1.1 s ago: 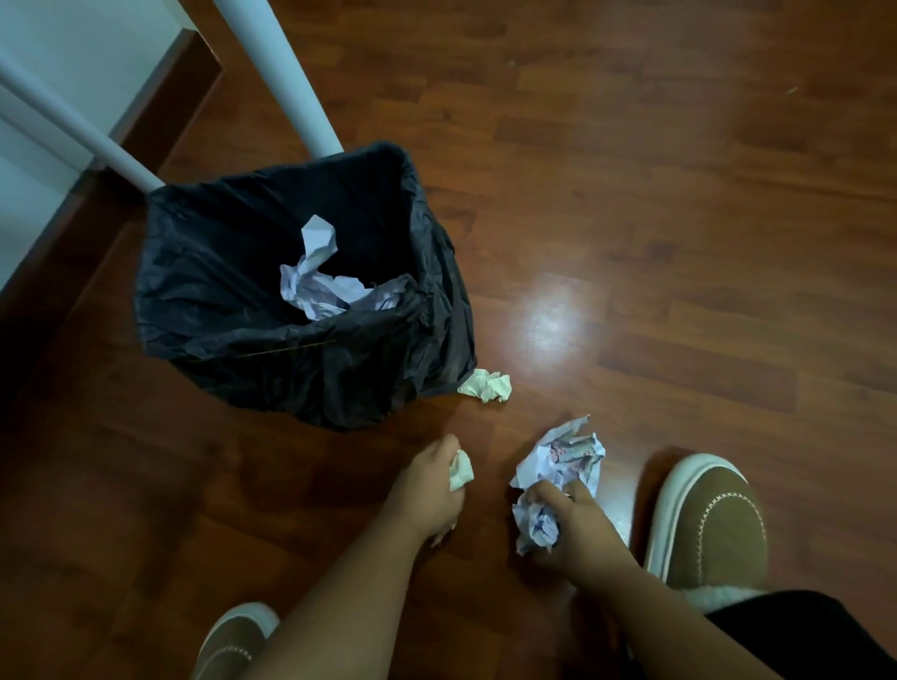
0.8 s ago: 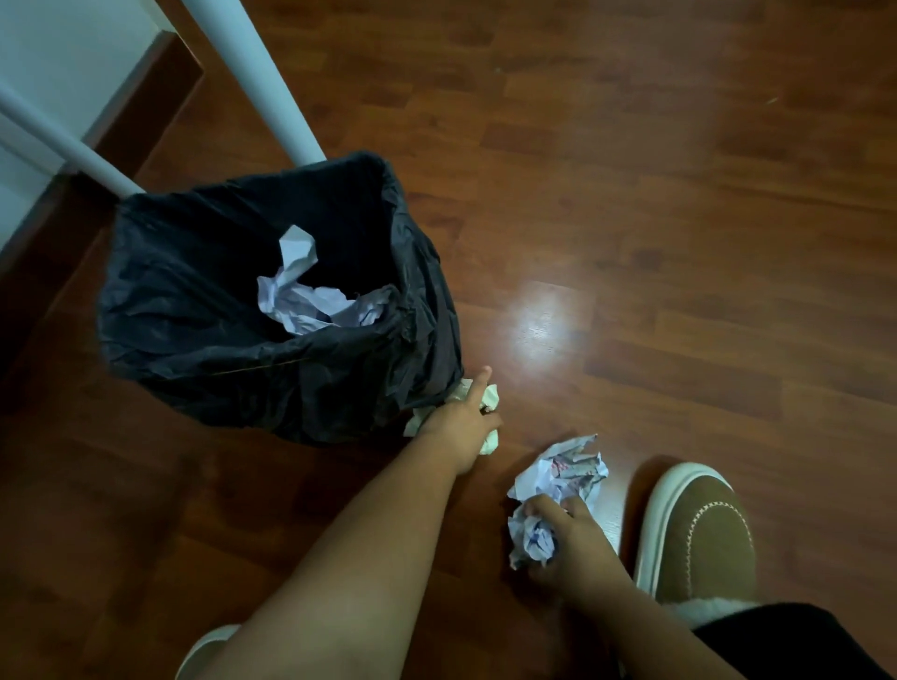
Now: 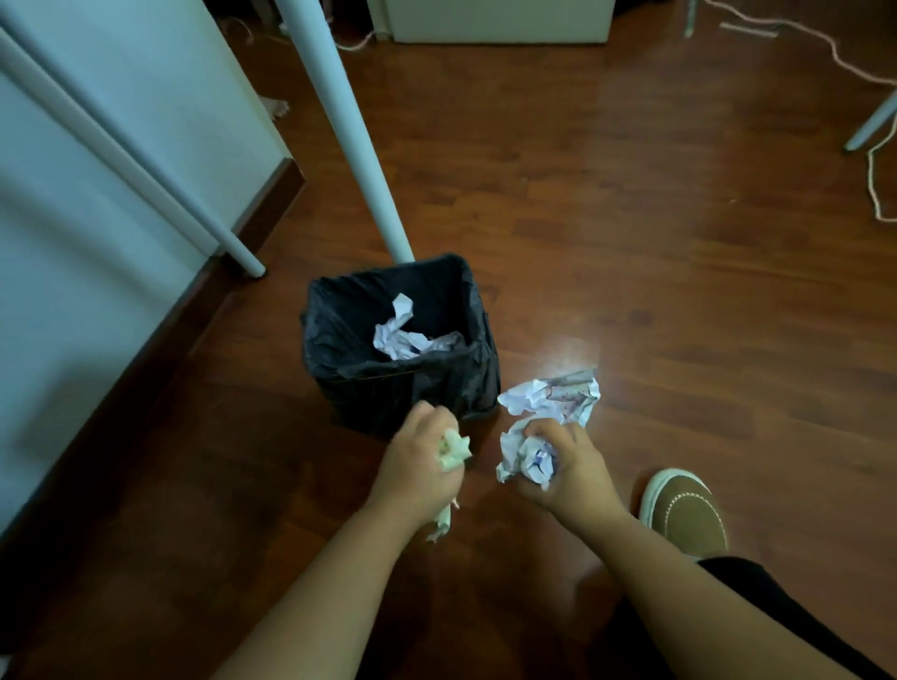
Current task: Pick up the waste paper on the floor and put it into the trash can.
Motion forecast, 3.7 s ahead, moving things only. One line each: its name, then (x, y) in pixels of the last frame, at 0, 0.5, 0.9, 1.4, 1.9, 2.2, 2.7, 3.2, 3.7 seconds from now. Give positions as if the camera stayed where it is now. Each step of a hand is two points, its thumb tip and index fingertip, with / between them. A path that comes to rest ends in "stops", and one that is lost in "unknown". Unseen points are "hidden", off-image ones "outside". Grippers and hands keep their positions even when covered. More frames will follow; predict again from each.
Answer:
crumpled white paper: (547, 423) (411, 272) (403, 302) (419, 370) (296, 537) outside outside outside outside
crumpled pale yellow paper: (450, 467) (343, 296) (367, 328) (355, 382) (207, 574) outside outside outside outside
trash can with black liner: (401, 345) (401, 345) (399, 352) (395, 390) (282, 558) outside outside outside outside
left hand: (451, 460)/(452, 443) (351, 267)/(335, 264) (331, 337)/(304, 309) (319, 437)/(321, 405) (173, 676)/(184, 631) outside outside outside outside
right hand: (515, 486)/(520, 440) (381, 284)/(401, 264) (401, 311)/(411, 280) (464, 369)/(475, 347) (385, 506)/(387, 517) outside outside outside outside

